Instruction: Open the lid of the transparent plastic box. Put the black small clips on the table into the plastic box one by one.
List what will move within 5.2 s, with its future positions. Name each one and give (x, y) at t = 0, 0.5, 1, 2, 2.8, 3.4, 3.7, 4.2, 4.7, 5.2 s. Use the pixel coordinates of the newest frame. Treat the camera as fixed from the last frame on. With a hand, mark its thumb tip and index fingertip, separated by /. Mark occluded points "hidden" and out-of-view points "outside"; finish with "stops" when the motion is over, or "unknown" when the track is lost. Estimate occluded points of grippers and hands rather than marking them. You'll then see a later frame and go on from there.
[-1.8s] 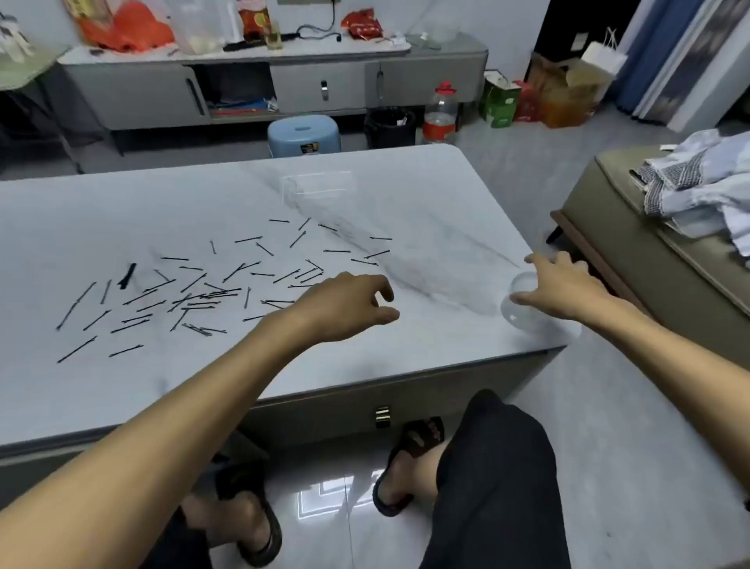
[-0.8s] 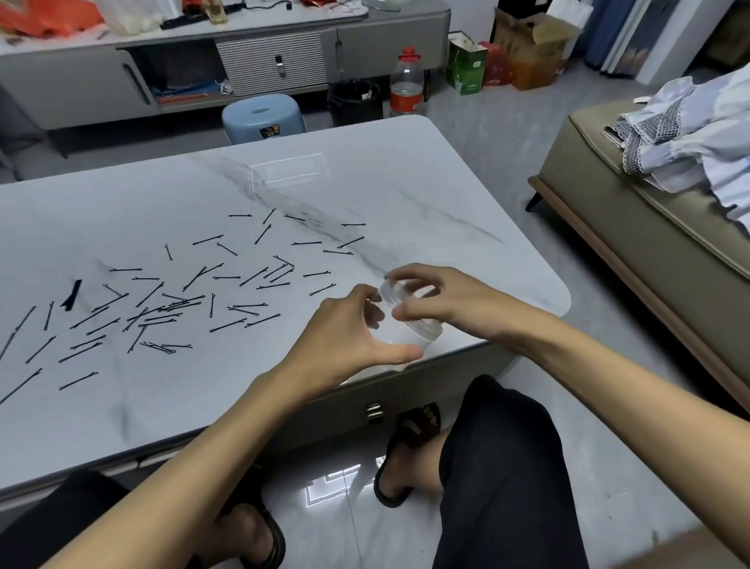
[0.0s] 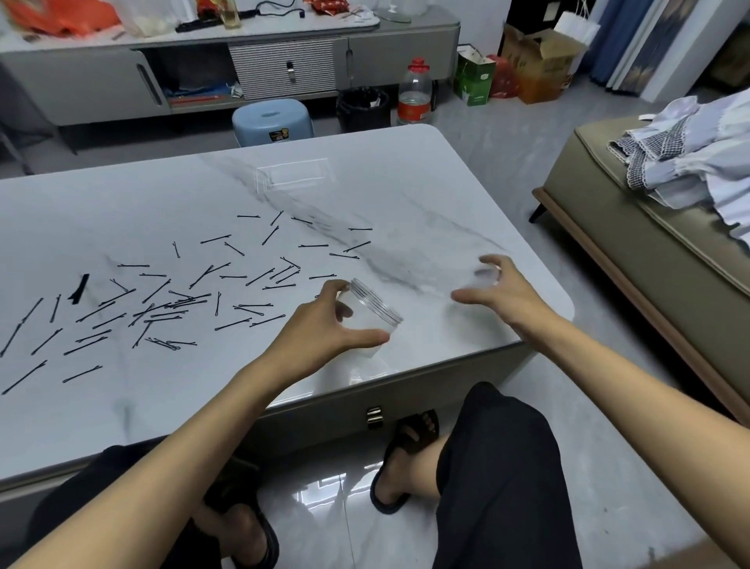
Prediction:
round transparent plastic box: (367, 314) (345, 326) (152, 348) outside outside outside outside outside outside outside
round transparent plastic lid: (480, 284) (431, 308) (381, 326) hidden hidden hidden hidden hidden hidden hidden
black bobby pin: (33, 309) (33, 309) (33, 309) (33, 309) (9, 334) (39, 344) (45, 346) hidden hidden hidden
black bobby pin: (11, 339) (11, 339) (11, 339) (11, 339) (11, 339) (33, 345) (38, 347) hidden hidden hidden
black bobby pin: (55, 307) (55, 307) (55, 307) (55, 307) (55, 307) (55, 307) (55, 307) (55, 307) (45, 329) (19, 384)
left hand: (387, 334)/(356, 285) (363, 344)/(330, 293) (183, 383)/(158, 314) outside outside outside outside outside outside outside
right hand: (452, 294)/(477, 255) (413, 313)/(431, 280) (200, 326)/(206, 347) (43, 337)/(39, 337) (15, 321)/(7, 324) (47, 330)/(35, 332) (54, 330)/(46, 335) outside (50, 318)/(49, 323) (20, 378)/(16, 373)

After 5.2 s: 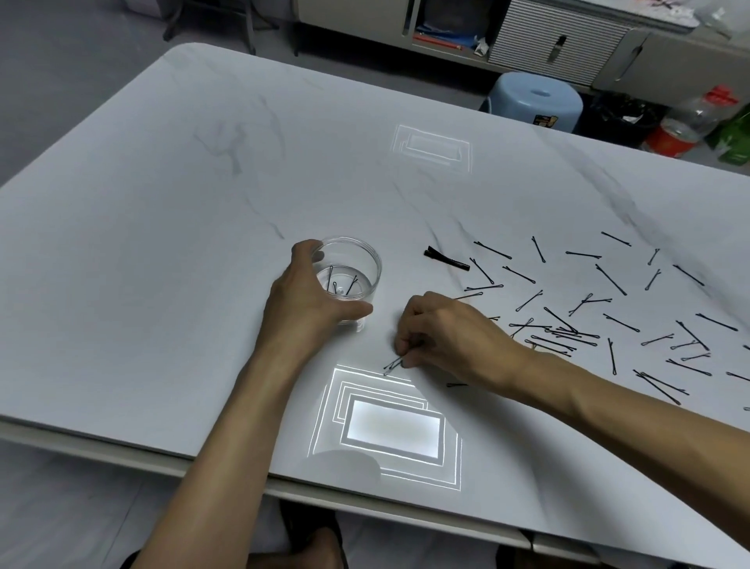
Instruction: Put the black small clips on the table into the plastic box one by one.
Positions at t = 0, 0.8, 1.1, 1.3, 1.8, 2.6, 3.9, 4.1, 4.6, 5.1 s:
round transparent plastic box: (347, 271) (395, 285) (395, 284) (397, 282) (400, 282) (403, 281) (403, 283) (403, 282) (404, 280) (408, 278)
wide black hair clip: (446, 258) (446, 258) (446, 258) (446, 258) (446, 258) (446, 258) (446, 258) (446, 258) (446, 258) (498, 235)
black bobby pin: (393, 364) (400, 295) hidden hidden hidden hidden hidden hidden hidden hidden
black bobby pin: (394, 367) (400, 298) hidden hidden hidden hidden hidden hidden hidden hidden
black bobby pin: (457, 385) (457, 385) (457, 385) (457, 385) (457, 385) (457, 385) (450, 336) (462, 307) hidden hidden
black bobby pin: (461, 343) (461, 343) (461, 343) (461, 343) (461, 343) (461, 343) (452, 338) (464, 308) hidden hidden
black bobby pin: (467, 333) (467, 333) (467, 333) (467, 333) (467, 333) (467, 333) (451, 334) (463, 306) hidden hidden
black bobby pin: (468, 296) (468, 296) (468, 296) (468, 296) (474, 315) (400, 279) hidden hidden hidden hidden
black bobby pin: (484, 286) (484, 286) (484, 286) (470, 297) (480, 312) (400, 278) hidden hidden hidden hidden
black bobby pin: (481, 319) (481, 319) (481, 319) (481, 319) (481, 319) (402, 279) hidden hidden hidden hidden
left hand: (369, 305)/(323, 242) (416, 324)/(378, 254) (415, 321)/(375, 254) (417, 319)/(377, 254) (417, 318)/(377, 251) (428, 319)/(382, 252) (423, 318)/(380, 252) (425, 318)/(381, 253) (426, 312)/(381, 251) (429, 311)/(384, 249)
right hand: (404, 362)/(401, 352) (412, 278)/(407, 274) (492, 308)/(488, 289) (483, 300)/(479, 296) (489, 319)/(487, 310) (443, 265)/(422, 267) (475, 327)/(477, 333) (495, 297)/(487, 303) (458, 245)/(462, 236) (504, 242)/(505, 237)

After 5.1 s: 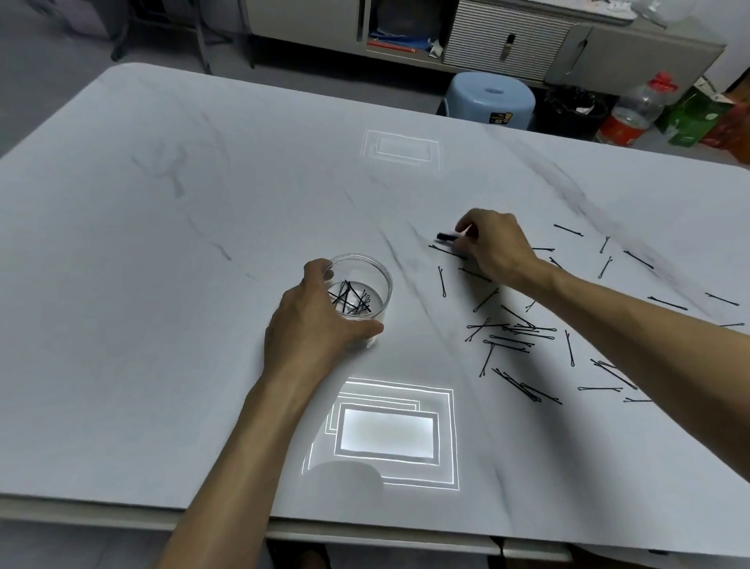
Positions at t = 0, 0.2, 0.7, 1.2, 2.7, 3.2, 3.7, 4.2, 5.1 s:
round transparent plastic box: (357, 290) (359, 290) (360, 290) (361, 290) (399, 298) (401, 298) (417, 302) (430, 306) (451, 306)
wide black hair clip: (450, 237) (448, 247) (440, 269) (431, 273) (390, 305) (391, 305) (408, 308) (423, 314) (450, 313)
black bobby pin: (446, 251) (443, 257) (433, 273) (428, 277) hidden hidden hidden hidden hidden
black bobby pin: (475, 275) (464, 274) (437, 273) (429, 276) hidden hidden hidden hidden hidden
left hand: (380, 322)/(332, 263) (381, 321)/(333, 264) (383, 321)/(334, 262) (384, 321)/(335, 262) (419, 332)/(376, 267) (421, 331)/(377, 268) (438, 337)/(392, 271) (451, 342)/(407, 275) (473, 343)/(431, 277)
right hand: (457, 243)/(458, 238) (456, 250)/(455, 249) (458, 269)/(456, 275) (461, 275)/(462, 279) (490, 298)/(482, 301) (492, 325)/(485, 325) (493, 278)/(477, 279) (508, 327)/(516, 304) (534, 301)/(537, 307)

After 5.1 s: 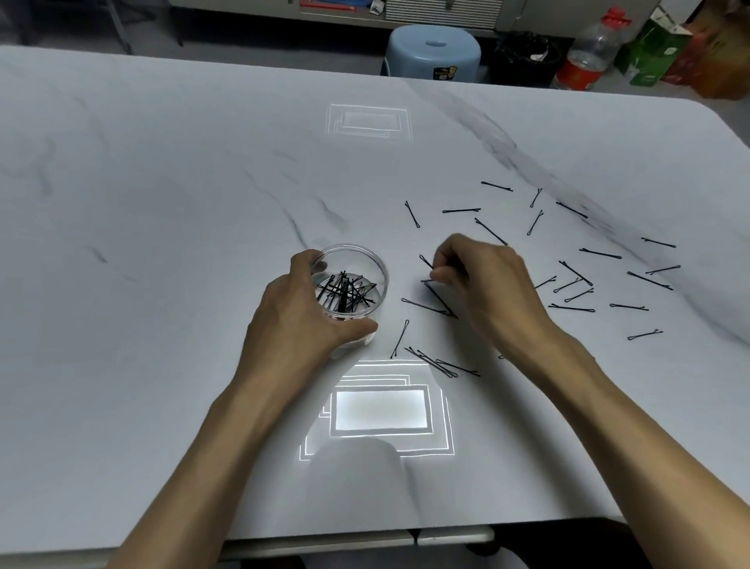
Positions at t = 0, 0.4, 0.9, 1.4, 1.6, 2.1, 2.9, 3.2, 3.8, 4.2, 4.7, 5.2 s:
round transparent plastic box: (349, 284) (352, 288) (353, 284) (351, 283) (351, 283) (356, 289) (356, 290) (363, 295) (352, 289) (394, 300) (420, 299) (421, 298)
black bobby pin: (400, 339) (400, 339) (400, 339) (400, 339) (400, 339) (400, 339) (400, 339) (400, 339) (398, 347) (507, 317) (524, 333) (454, 282)
bunch of black bobby pins: (437, 363) (437, 363) (437, 363) (437, 363) (437, 363) (437, 363) (418, 333) (377, 282) hidden hidden hidden hidden
black bobby pin: (424, 306) (424, 306) (424, 306) (416, 297) (416, 264) hidden hidden hidden hidden hidden hidden hidden
black bobby pin: (439, 297) (439, 297) (439, 297) (419, 298) (418, 265) hidden hidden hidden hidden hidden hidden hidden
left hand: (374, 323)/(327, 255) (380, 328)/(332, 253) (380, 322)/(330, 255) (378, 321)/(328, 254) (378, 321)/(328, 255) (381, 328)/(332, 260) (384, 329)/(331, 260) (388, 336)/(337, 261) (379, 327)/(326, 259) (416, 341)/(370, 266) (445, 339)/(400, 267) (447, 339)/(401, 264)
right hand: (442, 268)/(444, 274) (360, 282)/(345, 275) (433, 322)/(445, 287) (464, 308)/(447, 304) (462, 287)/(440, 276) (422, 315)/(435, 307) (462, 332)/(449, 332) (401, 278)/(396, 278) (408, 341)/(399, 341) (533, 313)/(521, 313) (560, 340)/(550, 337) (478, 281)/(477, 279)

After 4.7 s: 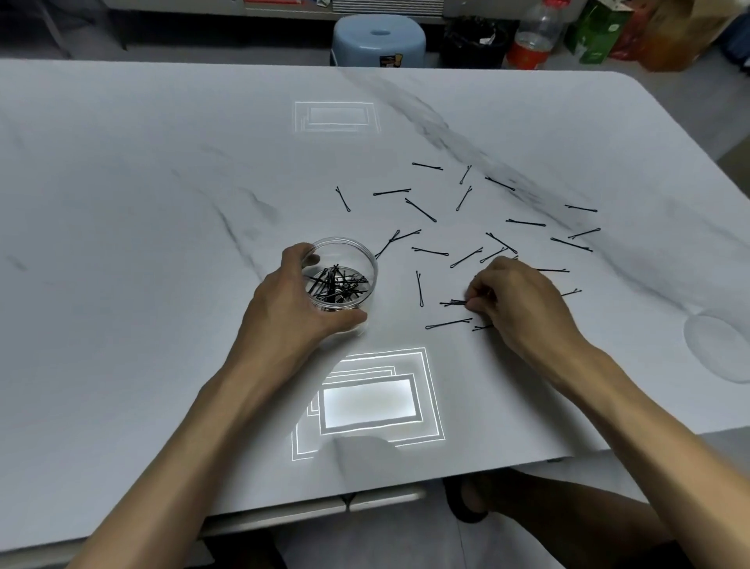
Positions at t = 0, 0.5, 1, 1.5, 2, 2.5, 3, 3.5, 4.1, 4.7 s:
round transparent plastic box: (340, 277) (341, 276) (320, 270) (308, 267) (307, 266) (309, 267) (314, 265) (314, 268) stops
black bobby pin: (452, 303) (366, 257) hidden hidden hidden hidden hidden hidden hidden hidden
black bobby pin: (393, 191) (393, 191) (393, 191) (356, 179) (340, 206) (376, 245) (362, 216) hidden hidden hidden
black bobby pin: (342, 198) (342, 198) (342, 198) (342, 198) (339, 207) (377, 246) (362, 216) hidden hidden hidden
black bobby pin: (387, 244) (387, 244) (387, 244) (387, 244) (387, 244) (383, 249) (364, 216) hidden hidden hidden
black bobby pin: (405, 236) (405, 236) (405, 236) (405, 236) (405, 236) (405, 236) (405, 236) (405, 236) (407, 244) (406, 273)
black bobby pin: (430, 251) (430, 251) (430, 251) (430, 251) (430, 251) (430, 251) (430, 251) (430, 251) (430, 251) (407, 274)
left hand: (365, 313)/(320, 248) (367, 313)/(320, 246) (345, 303)/(294, 240) (332, 298)/(281, 237) (330, 300)/(279, 238) (333, 300)/(284, 239) (339, 298)/(288, 237) (340, 301)/(289, 238) stops
right hand: (485, 306)/(475, 304) (388, 254)/(387, 252) (405, 216)/(400, 197) (376, 181)/(368, 189) (358, 206)/(354, 207) (393, 250)/(381, 242) (388, 210)/(377, 212) (375, 205)/(366, 204) (427, 244)/(421, 244) (417, 285)/(420, 283)

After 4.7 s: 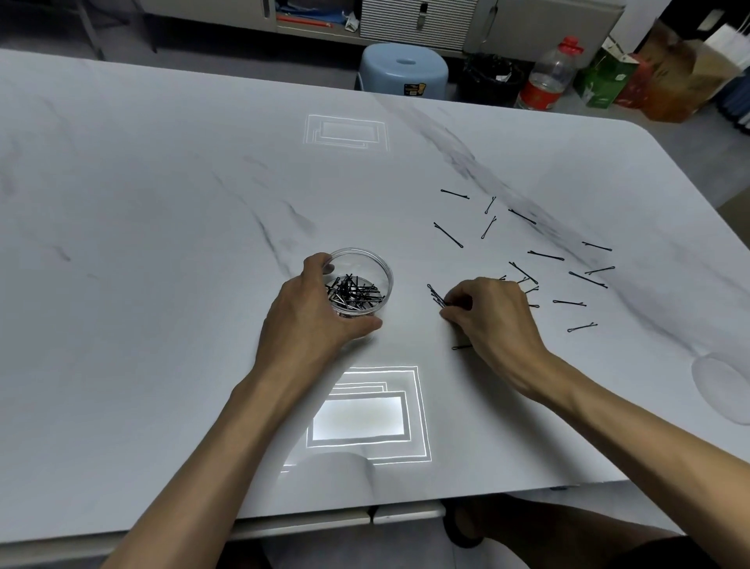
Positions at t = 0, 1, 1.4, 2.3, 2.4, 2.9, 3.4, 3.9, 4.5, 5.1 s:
round transparent plastic box: (357, 285) (375, 289) (380, 289) (394, 292) (397, 291) (419, 296) (436, 298) (446, 297) stops
black bobby pin: (516, 351) (516, 351) (484, 367) (511, 305) (509, 306) (503, 287) hidden hidden hidden hidden
black bobby pin: (473, 346) (473, 346) (473, 346) (511, 304) (510, 305) (503, 288) hidden hidden hidden hidden
black bobby pin: (518, 303) (518, 303) (518, 303) (518, 303) (515, 306) (506, 288) hidden hidden hidden hidden
black bobby pin: (582, 327) (582, 327) (582, 327) (582, 327) (582, 327) (582, 327) (582, 327) (534, 309) (515, 299) hidden
black bobby pin: (570, 303) (570, 303) (570, 303) (570, 303) (570, 303) (570, 303) (570, 303) (545, 301) (516, 299) hidden
left hand: (379, 319)/(333, 255) (395, 326)/(353, 258) (404, 325)/(360, 258) (417, 328)/(376, 262) (420, 328)/(378, 262) (442, 333)/(401, 264) (457, 336)/(417, 266) (466, 333)/(428, 265) (465, 333)/(427, 264) (464, 331)/(422, 263)
right hand: (446, 307)/(448, 306) (498, 319)/(486, 301) (502, 366)/(502, 362) (523, 309)/(525, 306) (524, 308)/(523, 305) (523, 291)/(518, 294) (569, 316)/(564, 285) (546, 311)/(542, 304) (539, 296)/(532, 298) (514, 266)/(517, 256)

